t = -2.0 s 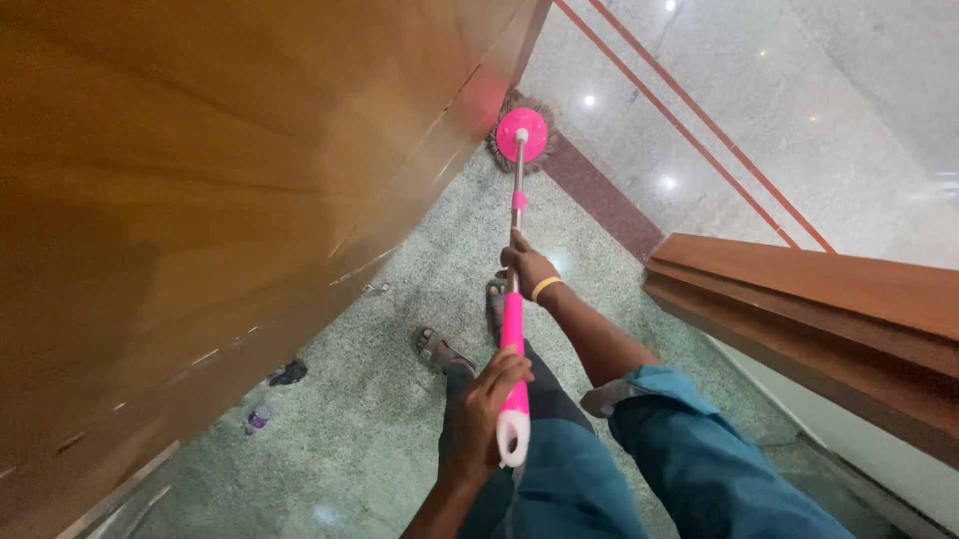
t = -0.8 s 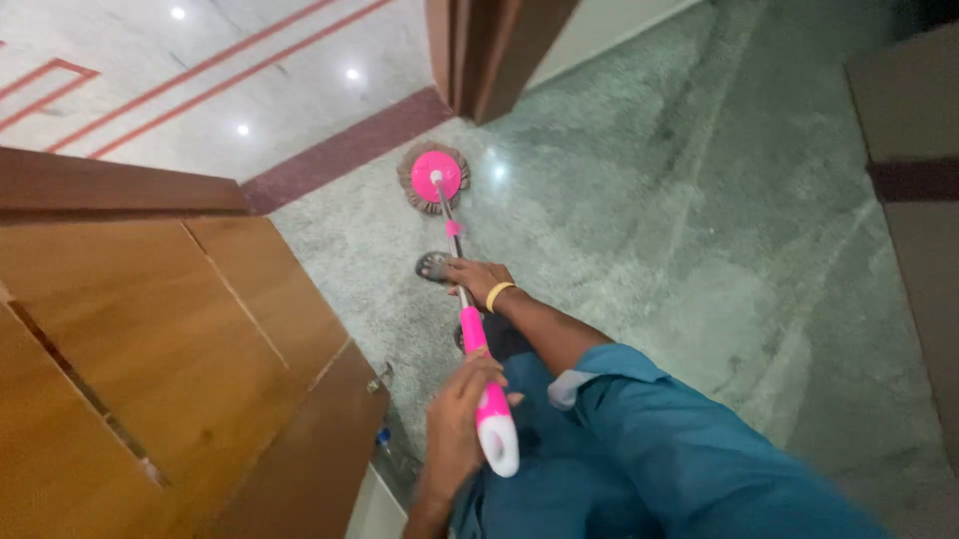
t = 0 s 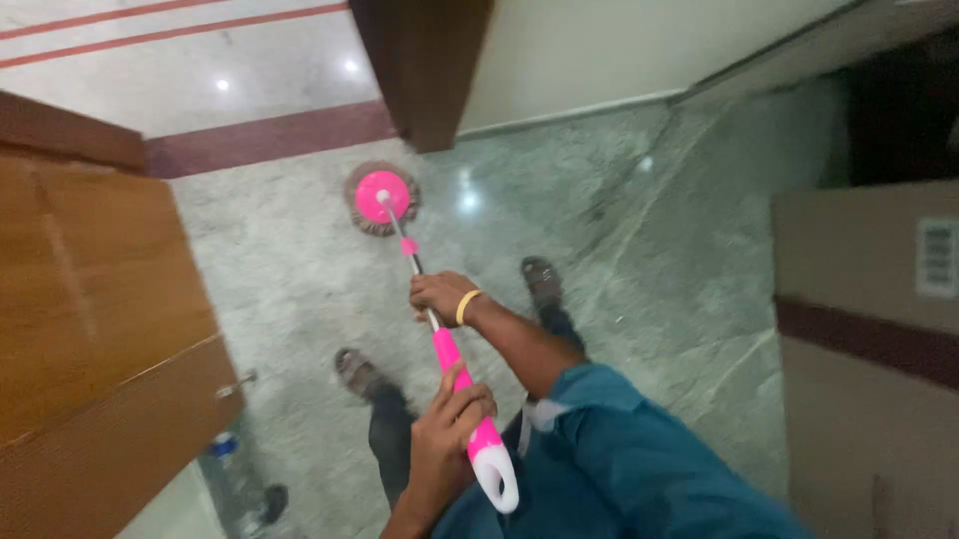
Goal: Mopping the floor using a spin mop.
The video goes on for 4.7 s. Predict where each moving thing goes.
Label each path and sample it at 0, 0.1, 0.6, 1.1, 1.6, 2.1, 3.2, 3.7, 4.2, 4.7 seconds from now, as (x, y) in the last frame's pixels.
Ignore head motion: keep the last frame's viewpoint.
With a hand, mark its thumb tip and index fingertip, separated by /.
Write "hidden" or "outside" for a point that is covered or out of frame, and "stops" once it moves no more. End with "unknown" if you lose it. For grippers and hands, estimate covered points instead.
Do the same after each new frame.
pink spin mop: (409, 249) (457, 237) (688, 189) (711, 183) (519, 272) (427, 349) outside (622, 501) (562, 522) outside
left hand: (490, 429)/(487, 414) (557, 401)/(557, 385) (787, 356)/(801, 335) (727, 328)/(735, 317) (546, 467)/(554, 446) outside/(480, 532) outside outside outside outside
right hand: (420, 319)/(427, 309) (463, 309)/(469, 300) (667, 253)/(663, 250) (661, 235)/(661, 221) (492, 334)/(505, 318) (437, 405)/(441, 395) outside (553, 498)/(558, 499) (510, 527)/(506, 527) outside

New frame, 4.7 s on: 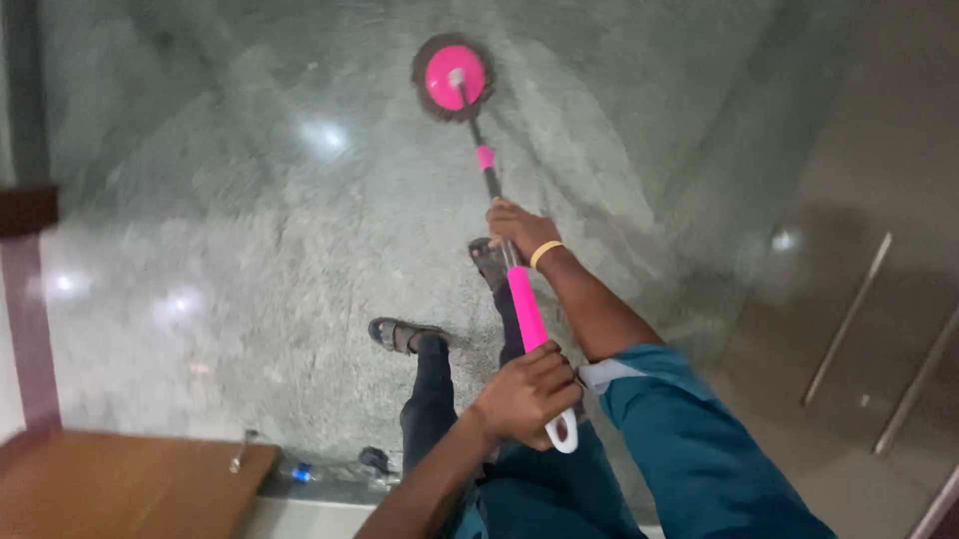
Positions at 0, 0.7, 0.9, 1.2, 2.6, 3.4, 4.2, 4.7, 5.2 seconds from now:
pink spin mop: (487, 160) (690, 238) (628, 203) (468, 239) (594, 352) (711, 404) outside (498, 525) (716, 479)
left hand: (560, 425)/(567, 396) (641, 463)/(684, 435) (644, 471)/(668, 438) (596, 467)/(583, 454) outside outside outside outside outside
right hand: (497, 241)/(489, 238) (633, 281)/(643, 284) (595, 258)/(603, 258) (491, 281)/(497, 272) (575, 373)/(572, 375) (664, 392)/(660, 373) (454, 511)/(453, 511) (502, 522)/(503, 511) (647, 469)/(641, 467)

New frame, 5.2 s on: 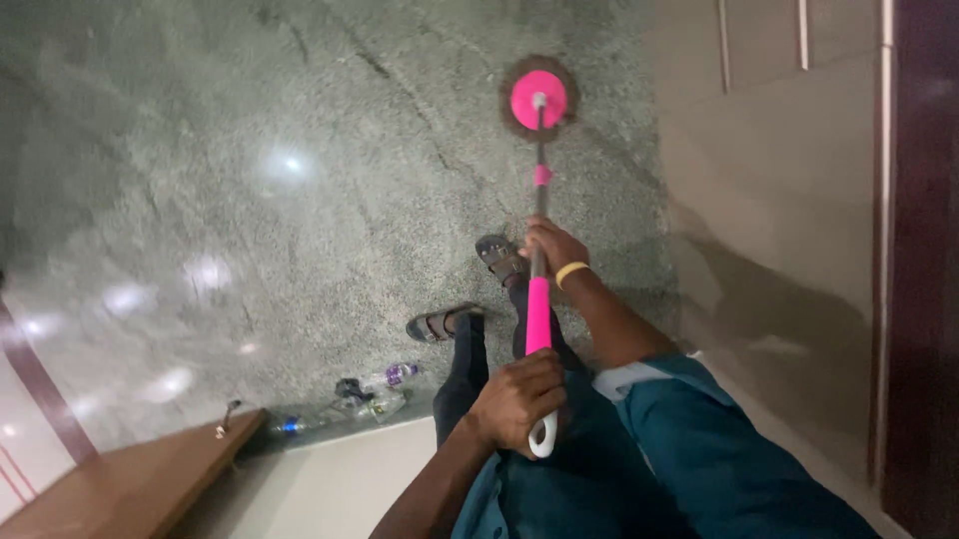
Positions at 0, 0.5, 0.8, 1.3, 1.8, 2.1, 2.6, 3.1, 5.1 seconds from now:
pink spin mop: (541, 178) (536, 264) (377, 287) (248, 379) (193, 257) (256, 64) (450, 88) (257, 5) outside
left hand: (555, 440)/(555, 404) (514, 479)/(502, 466) (357, 519)/(343, 518) (336, 537)/outside (267, 358)/(241, 355) (315, 279)/(300, 249) (328, 255)/(315, 234) (26, 36)/(21, 26) unknown
right hand: (527, 239)/(525, 243) (513, 291)/(526, 293) (405, 315)/(413, 313) (336, 398)/(327, 400) (300, 295)/(292, 299) (333, 163)/(315, 158) (469, 162)/(465, 172) (357, 85)/(353, 84) outside

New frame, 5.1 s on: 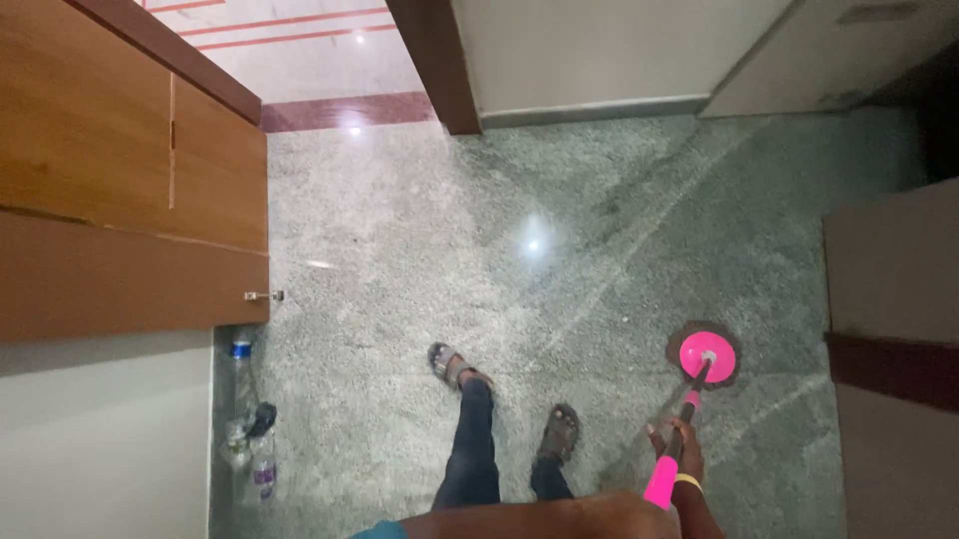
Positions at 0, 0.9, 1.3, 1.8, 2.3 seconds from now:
pink spin mop: (692, 401) (287, 308) (254, 305) (290, 142) (254, 100)
right hand: (647, 433)/(668, 424) (354, 349)/(357, 353) (349, 337)/(338, 339) (367, 196)/(368, 192) (326, 143)/(319, 128)

